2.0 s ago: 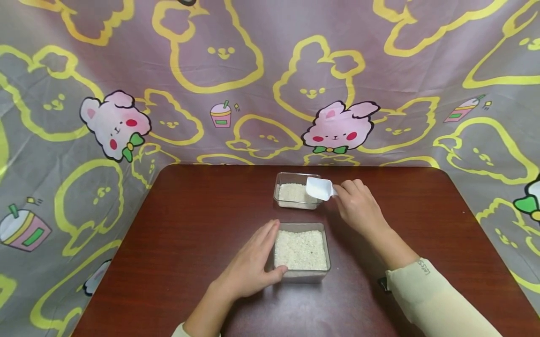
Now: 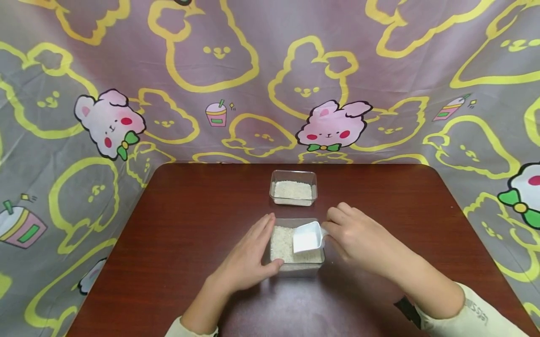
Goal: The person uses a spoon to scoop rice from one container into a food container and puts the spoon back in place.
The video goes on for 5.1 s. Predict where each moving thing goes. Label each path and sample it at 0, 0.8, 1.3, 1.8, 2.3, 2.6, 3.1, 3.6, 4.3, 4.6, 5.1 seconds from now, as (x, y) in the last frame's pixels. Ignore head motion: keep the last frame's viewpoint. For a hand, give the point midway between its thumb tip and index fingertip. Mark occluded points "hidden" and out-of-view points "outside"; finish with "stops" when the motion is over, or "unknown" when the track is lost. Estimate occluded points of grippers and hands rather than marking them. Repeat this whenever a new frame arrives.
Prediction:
white plastic scoop: (308, 238) (307, 242) (295, 242) (289, 240) (297, 240) (302, 240) (306, 235) (310, 227) (313, 217) (315, 201) (314, 183)
right hand: (328, 232) (323, 239) (310, 246) (303, 243) (316, 242) (321, 244) (326, 240) (332, 232) (334, 223) (336, 208) (330, 189)

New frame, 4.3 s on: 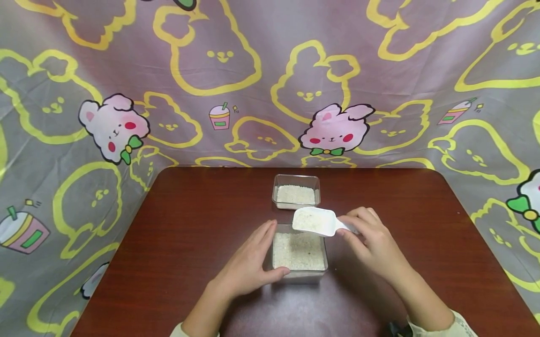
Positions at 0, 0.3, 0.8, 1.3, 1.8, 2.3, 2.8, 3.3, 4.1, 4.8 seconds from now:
white plastic scoop: (316, 222) (318, 206) (317, 187) (316, 189) (317, 187) (315, 186) (316, 188) (324, 187) (311, 236) (313, 252)
right hand: (338, 229) (339, 213) (333, 193) (330, 193) (330, 189) (329, 186) (330, 190) (341, 194) (329, 235) (322, 242)

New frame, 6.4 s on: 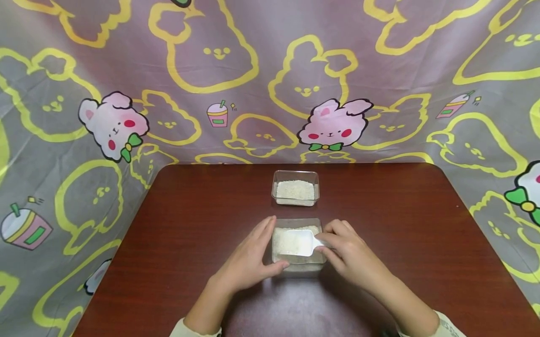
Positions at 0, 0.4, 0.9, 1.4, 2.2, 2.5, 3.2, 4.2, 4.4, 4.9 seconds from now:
white plastic scoop: (298, 242) (306, 243) (307, 243) (307, 234) (309, 185) (304, 179) (295, 186) (305, 181) (311, 180) (317, 203)
right hand: (316, 247) (327, 247) (327, 248) (330, 240) (327, 190) (318, 184) (306, 185) (317, 185) (324, 185) (337, 207)

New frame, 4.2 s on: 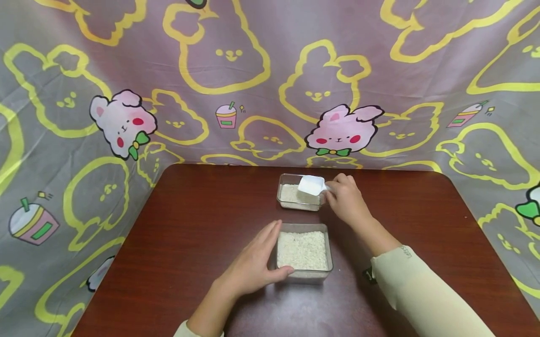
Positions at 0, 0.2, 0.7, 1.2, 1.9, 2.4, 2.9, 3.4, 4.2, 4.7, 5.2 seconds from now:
white plastic scoop: (312, 185) (318, 185) (325, 208) (314, 246) (304, 254) (300, 255) (301, 252) (312, 248) (313, 249) (314, 242) (319, 227)
right hand: (325, 190) (331, 190) (345, 213) (332, 245) (319, 258) (312, 257) (318, 255) (334, 252) (334, 253) (335, 245) (341, 232)

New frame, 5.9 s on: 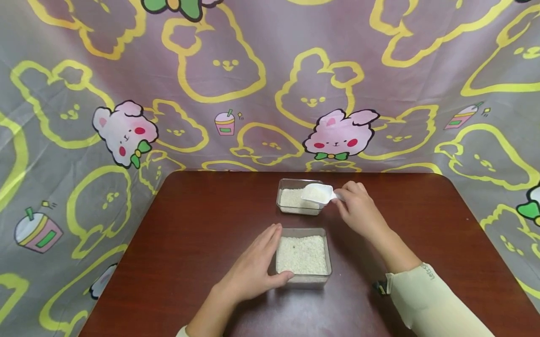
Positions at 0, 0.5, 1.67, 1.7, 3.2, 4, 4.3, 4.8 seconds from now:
white plastic scoop: (319, 194) (321, 194) (325, 191) (325, 191) (295, 254) (309, 249) (312, 247) (314, 239)
right hand: (334, 199) (336, 198) (341, 198) (341, 198) (311, 257) (330, 253) (333, 252) (337, 243)

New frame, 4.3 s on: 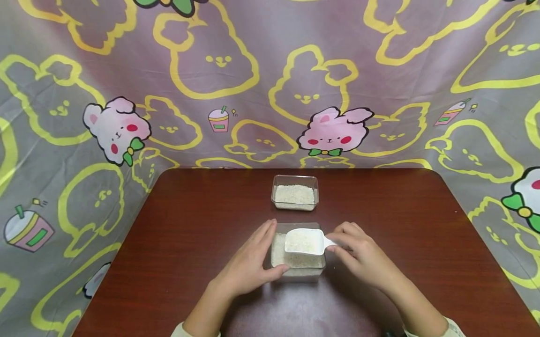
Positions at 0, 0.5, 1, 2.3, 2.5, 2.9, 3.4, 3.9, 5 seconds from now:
white plastic scoop: (306, 242) (308, 233) (310, 202) (309, 185) (310, 186) (314, 187) (321, 193) (306, 237) (294, 247)
right hand: (327, 246) (330, 237) (329, 208) (324, 186) (325, 186) (327, 191) (339, 200) (326, 236) (309, 246)

